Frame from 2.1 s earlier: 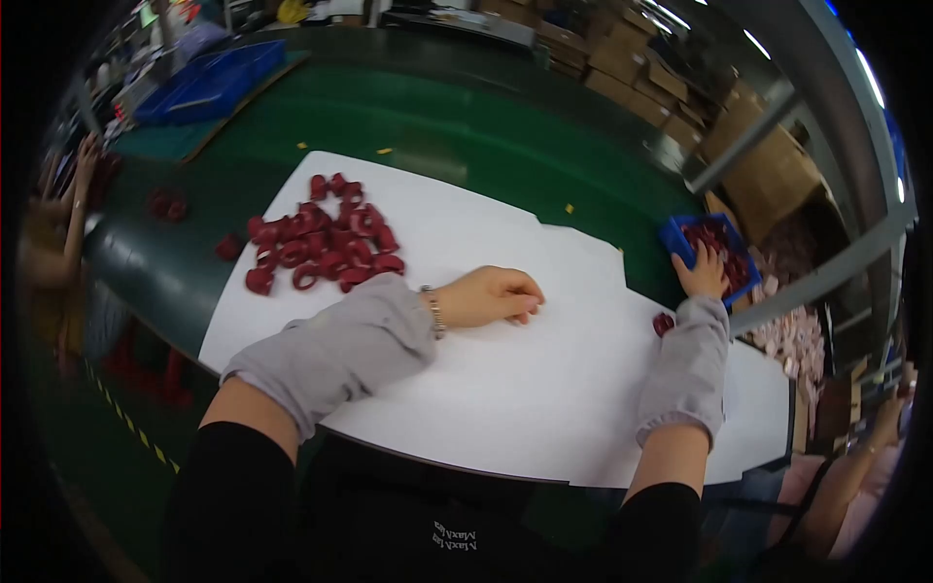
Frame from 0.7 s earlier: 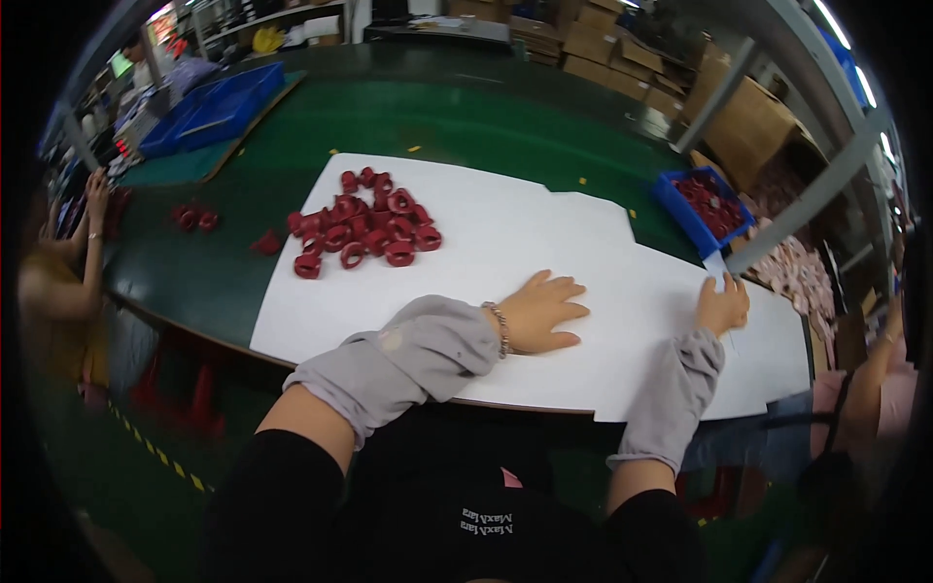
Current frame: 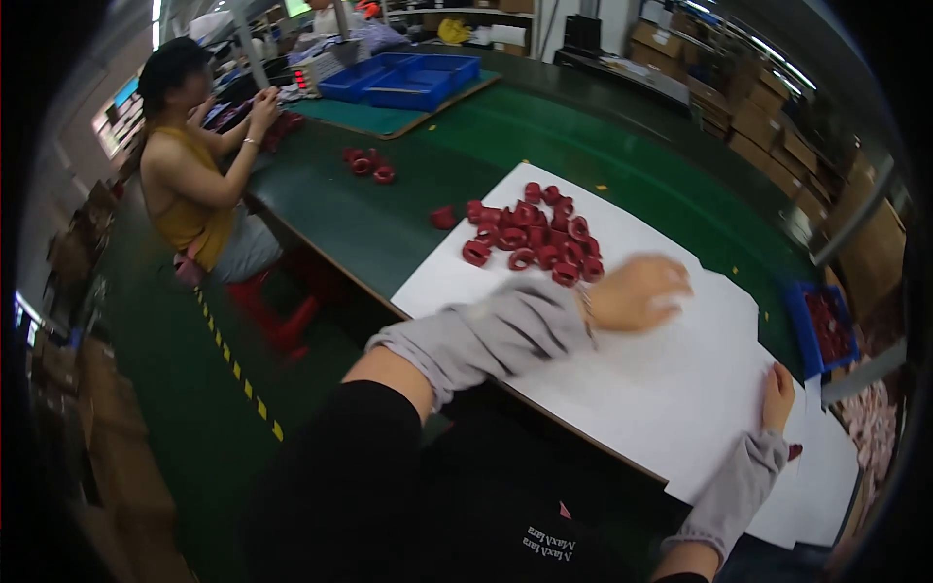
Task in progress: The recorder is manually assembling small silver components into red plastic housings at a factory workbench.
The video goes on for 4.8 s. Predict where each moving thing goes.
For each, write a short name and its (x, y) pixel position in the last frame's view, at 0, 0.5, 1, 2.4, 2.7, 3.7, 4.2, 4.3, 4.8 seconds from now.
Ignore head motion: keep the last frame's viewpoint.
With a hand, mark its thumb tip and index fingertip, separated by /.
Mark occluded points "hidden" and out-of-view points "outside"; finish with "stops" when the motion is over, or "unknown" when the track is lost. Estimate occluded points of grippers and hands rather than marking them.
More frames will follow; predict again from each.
small bunch of red plastic housings: (369, 165) (369, 165) (385, 175) hidden hidden hidden hidden hidden hidden
pile of red plastic housings: (536, 236) (536, 236) (536, 236) (536, 236) (536, 236) (540, 238) (555, 254) (559, 259) (563, 260)
left hand: (668, 308)/(680, 290) (344, 155)/(326, 157) (391, 154)/(387, 153) (455, 205)/(458, 198) (464, 314)/(455, 272) (525, 164)/(537, 180) (600, 209)/(592, 211) (615, 220)/(609, 223) (617, 334)/(634, 318)
right hand: (774, 375)/(777, 366) (779, 379)/(779, 373) (778, 387)/(779, 380) (741, 356)/(750, 340) (719, 361)/(737, 339) (712, 356)/(720, 331) stops

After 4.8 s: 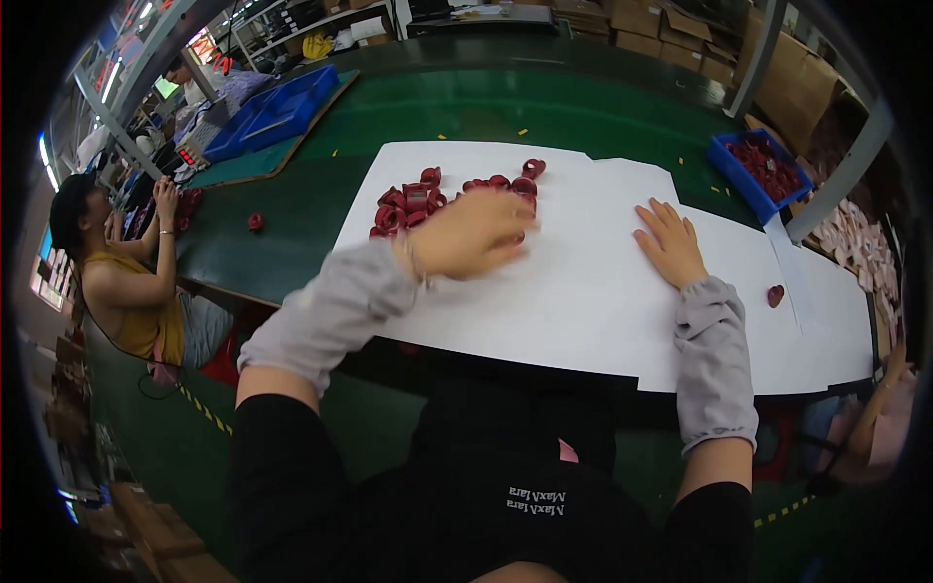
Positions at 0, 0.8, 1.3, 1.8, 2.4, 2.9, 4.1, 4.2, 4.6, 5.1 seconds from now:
red ring-shaped plastic housing: hidden (580, 188) (597, 185) (602, 190) (598, 194) stops
left hand: (517, 255)/(531, 234) (599, 242)/(600, 231) (589, 206)/(595, 204) (587, 218)/(598, 212) (586, 217)/(600, 212) (589, 224)/(603, 214) (590, 217)/(604, 226) stops
right hand: (641, 237)/(642, 211) (578, 200)/(582, 198) (600, 220)/(600, 215) (601, 227)/(595, 194) (601, 228)/(595, 193) (603, 232)/(595, 196) (606, 234)/(598, 206) (606, 234)/(598, 207) (596, 233)/(597, 201) (595, 229)/(597, 205)

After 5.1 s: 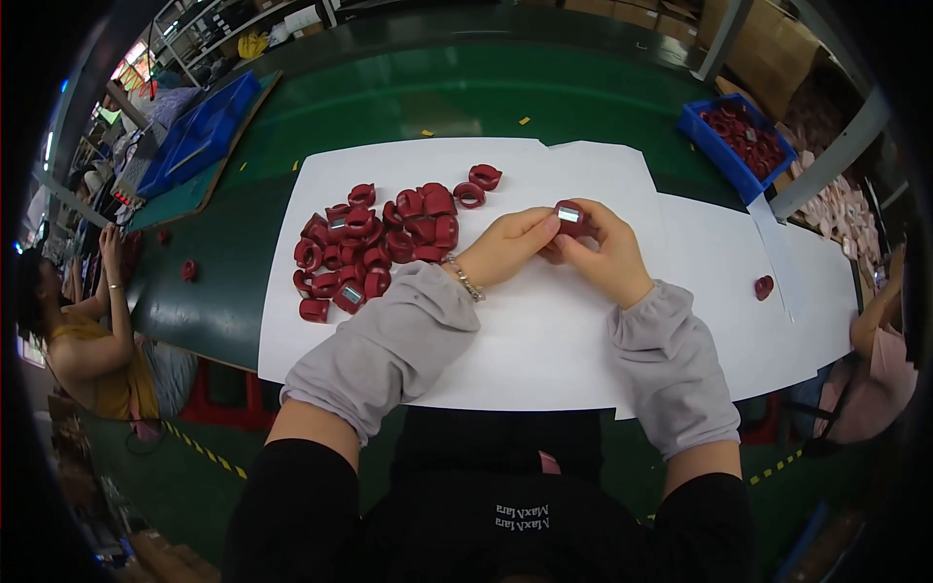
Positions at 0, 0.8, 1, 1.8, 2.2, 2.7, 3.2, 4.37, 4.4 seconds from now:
red ring-shaped plastic housing: (570, 217) (759, 318) stops
red ring-shaped plastic housing: (485, 178) (553, 195) (559, 208) (572, 215) stops
left hand: (554, 221)/(573, 226) (558, 216)/(550, 204) (560, 223)/(558, 218) (560, 234)/(574, 215) (559, 236)/(571, 217) (559, 235)/(572, 221) stops
right hand: (563, 238)/(564, 207) (580, 214)/(555, 208) (579, 215)/(555, 214) (571, 242)/(569, 197) (576, 240)/(568, 198) (577, 242)/(567, 200) (577, 244)/(567, 201) (565, 243)/(567, 206) (566, 243)/(567, 206)

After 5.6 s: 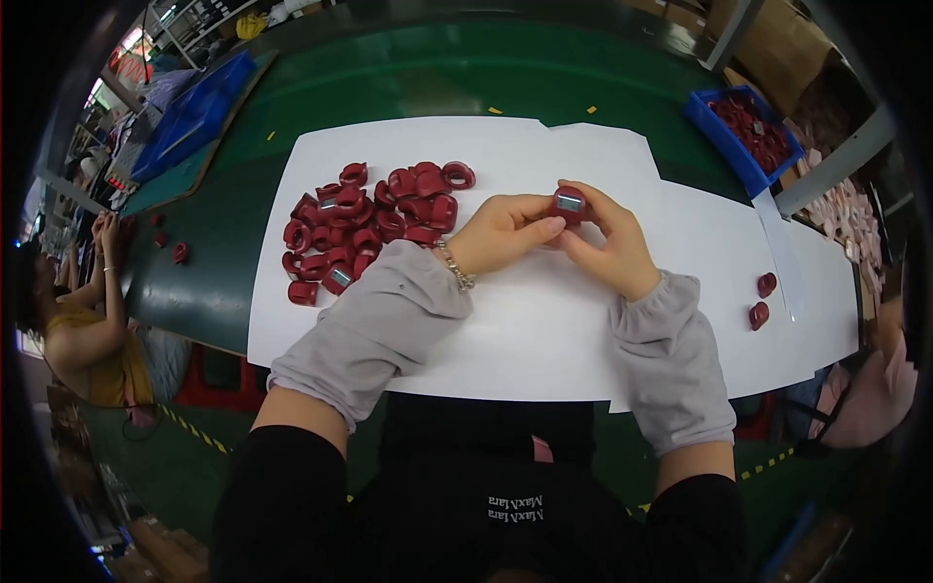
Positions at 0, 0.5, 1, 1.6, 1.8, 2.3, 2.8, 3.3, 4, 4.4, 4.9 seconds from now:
red ring-shaped plastic housing: (569, 204) (589, 206) (595, 212) (764, 277) stops
red ring-shaped plastic housing: (458, 176) (458, 176) (458, 176) (497, 180) (512, 182) (553, 187) (572, 204) (569, 197) (571, 199) (574, 202) (704, 136)
left hand: (558, 222)/(574, 211) (571, 219)/(581, 233) (568, 219)/(579, 232) (491, 189)/(486, 163) (481, 166)/(473, 135) (559, 205)/(565, 142) (565, 219)/(572, 192) (557, 214)/(570, 195) (562, 215)/(575, 199) (562, 221)/(574, 205) (555, 193)/(554, 186)
right hand: (567, 235)/(565, 185) (591, 229)/(582, 195) (579, 236)/(578, 201) (688, 175)/(658, 161) (632, 178)/(619, 169) (581, 202)/(567, 195) (583, 211)/(581, 198) (575, 221)/(573, 176) (575, 222)/(572, 181) (572, 230)/(569, 186) (692, 162)/(672, 146)

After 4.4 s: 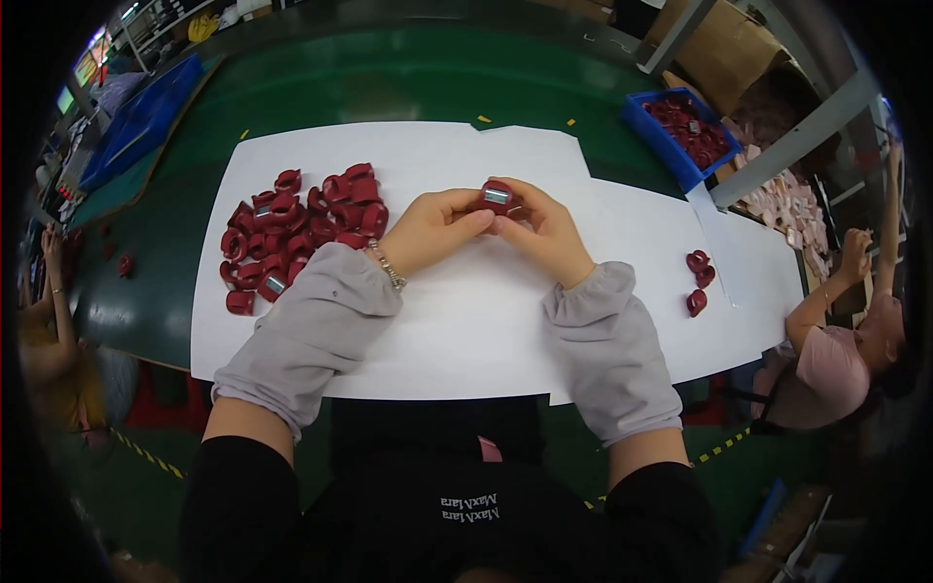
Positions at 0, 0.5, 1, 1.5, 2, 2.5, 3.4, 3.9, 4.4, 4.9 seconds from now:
red ring-shaped plastic housing: (497, 197) (628, 127) hidden hidden hidden hidden hidden hidden hidden hidden
red ring-shaped plastic housing: hidden hidden hidden (415, 163) (483, 193) (484, 202) (496, 191) (495, 195) stops
left hand: (487, 216)/(500, 201) (479, 189)/(480, 184) (488, 215)/(493, 205) (411, 173)/(417, 152) (477, 188)/(473, 179) (481, 200)/(487, 192) (487, 212)/(501, 198) stops
right hand: (497, 225)/(494, 183) (618, 154)/(599, 140) (519, 214)/(518, 189) (516, 214)/(515, 188) (493, 219)/(492, 182) (488, 228)/(491, 199) (506, 210)/(504, 169) (498, 220)/(496, 176) (504, 218)/(500, 179) (504, 219)/(498, 183)

